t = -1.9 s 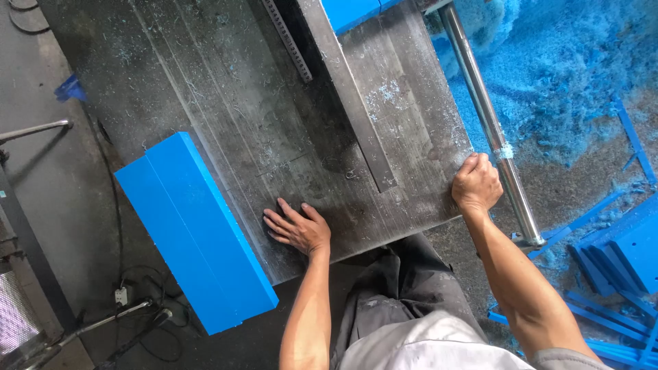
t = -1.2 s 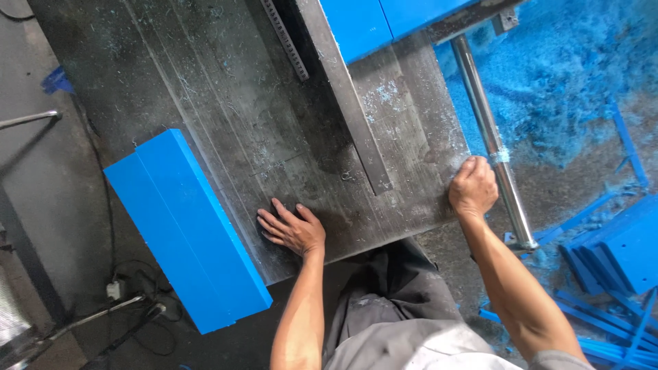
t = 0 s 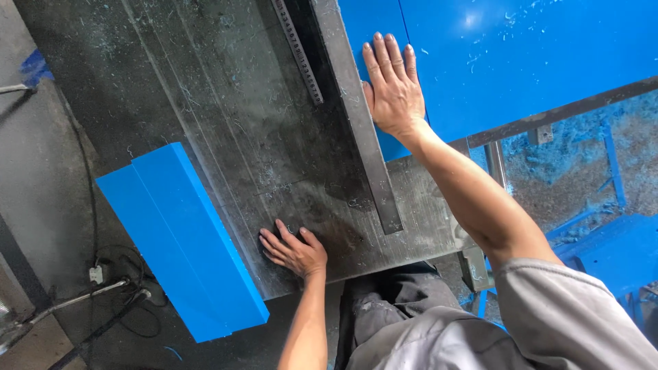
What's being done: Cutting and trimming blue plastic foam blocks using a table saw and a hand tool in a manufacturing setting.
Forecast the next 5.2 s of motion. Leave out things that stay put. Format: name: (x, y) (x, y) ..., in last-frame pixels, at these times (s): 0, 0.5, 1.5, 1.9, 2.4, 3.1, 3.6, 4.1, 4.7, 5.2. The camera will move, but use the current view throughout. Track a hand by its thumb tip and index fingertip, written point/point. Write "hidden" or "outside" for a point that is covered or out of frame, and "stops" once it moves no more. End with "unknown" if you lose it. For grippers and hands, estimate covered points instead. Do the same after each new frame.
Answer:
long blue plastic block: (380, 67) (386, 87) (412, 180) (431, 279) (331, 269) (267, 208) (272, 182) (252, 192) (253, 185) (265, 194)
left hand: (302, 229)/(276, 221) (299, 228)/(273, 219) (295, 210)/(268, 202) (233, 247)/(203, 242) (191, 241)/(174, 237) (197, 241)/(184, 239) (231, 272)/(211, 280) (265, 283)/(273, 257) (271, 286)/(280, 263) (277, 291)/(287, 268)
right hand: (363, 81)/(369, 45) (377, 140)/(380, 108) (400, 248)/(438, 217) (406, 311)/(446, 287) (327, 320)/(351, 291) (287, 275)/(282, 254) (434, 283)/(442, 272) (505, 269)/(510, 259) (509, 269)/(511, 259) (517, 262)/(520, 253)

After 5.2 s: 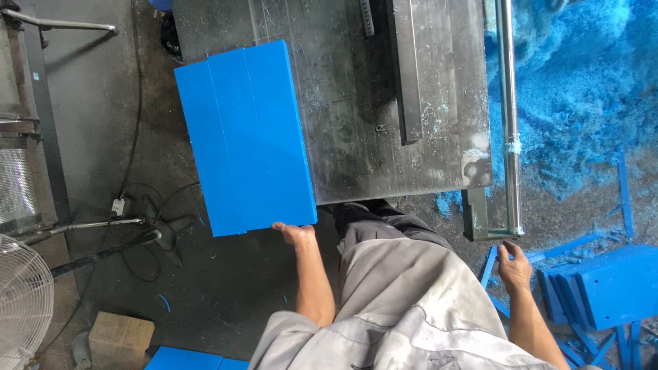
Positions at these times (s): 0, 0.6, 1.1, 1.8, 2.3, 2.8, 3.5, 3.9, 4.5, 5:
left hand: (269, 225)/(282, 214) (347, 159)/(337, 143) (352, 152)/(336, 140) stops
right hand: (499, 246)/(503, 242) (486, 158)/(490, 153) (481, 162)/(481, 167) (482, 155)/(480, 164) stops

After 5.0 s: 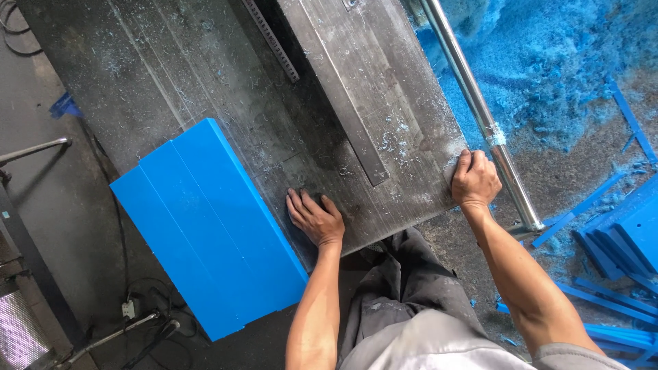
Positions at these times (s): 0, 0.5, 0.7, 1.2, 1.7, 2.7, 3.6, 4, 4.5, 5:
long blue plastic block: hidden hidden hidden hidden hidden (342, 26) (351, 34) (353, 47) (370, 82) (381, 94)
right hand: (466, 150)/(469, 162) (465, 150)/(469, 162) (464, 150)/(468, 161) (465, 149)/(469, 159) (467, 148)/(471, 159) (487, 146)/(483, 147) (347, 60)/(340, 39) (354, 87)/(347, 65) (382, 147)/(372, 126) (383, 187)/(410, 145)

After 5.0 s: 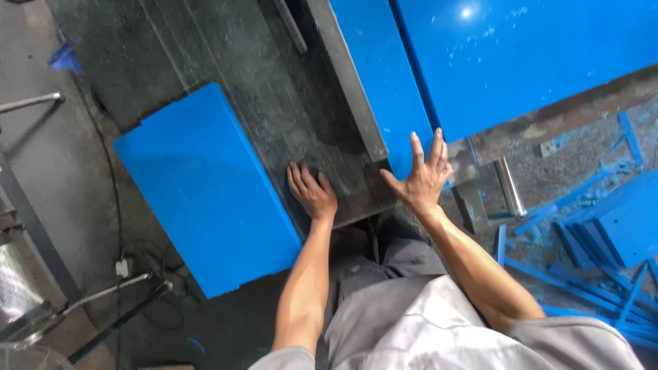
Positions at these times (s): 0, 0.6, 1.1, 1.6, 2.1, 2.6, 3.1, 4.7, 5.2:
long blue plastic block: (391, 82) (410, 166) (359, 292) (194, 217) (185, 221) (179, 215) (171, 211) hidden hidden
left hand: (319, 173)/(304, 162) (205, 232)/(182, 230) (197, 210)/(200, 202) (179, 212)/(193, 195) (182, 209)/(194, 193) (203, 230)/(216, 215) (206, 229)/(223, 218) unknown
right hand: (383, 173)/(414, 135) (400, 216)/(429, 175) (353, 335)/(390, 298) (224, 255)/(214, 223) (233, 265)/(211, 239) (236, 264)/(228, 233) (235, 256)/(224, 224) (424, 248)/(429, 238) (419, 265)/(423, 259)

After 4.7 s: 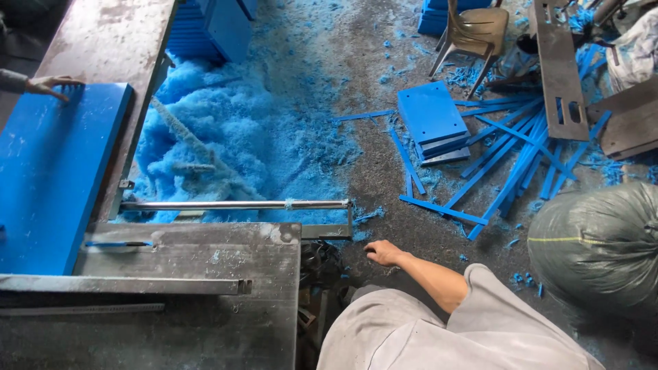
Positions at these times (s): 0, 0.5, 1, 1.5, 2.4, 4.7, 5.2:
right hand: (368, 256)/(365, 249) (394, 268)/(393, 262) (394, 259)/(392, 252) (318, 223)/(325, 227) (297, 228)/(314, 226) (377, 268)/(377, 261) (383, 275)/(383, 267)

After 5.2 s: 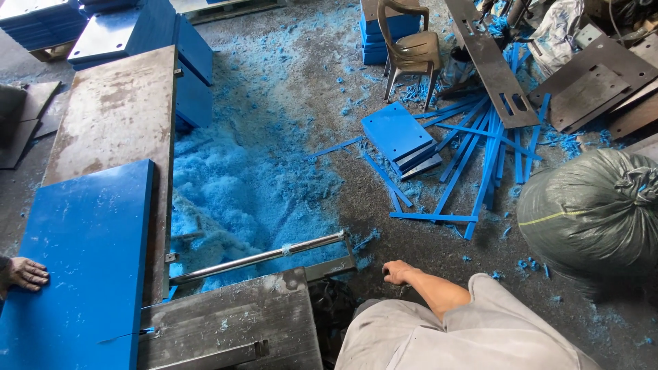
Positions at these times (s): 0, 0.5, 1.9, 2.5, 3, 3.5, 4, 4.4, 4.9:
long blue plastic block: hidden hidden (164, 321) (167, 321) (174, 322) (213, 315) (251, 301) (318, 288) outside
right hand: (384, 279)/(383, 272) (382, 274)/(379, 268) (178, 324)/(167, 330) (200, 322)/(184, 329) (219, 317)/(203, 325) (261, 308)/(244, 318) (294, 317)/(264, 290) (363, 304)/(328, 276) outside/(353, 366)

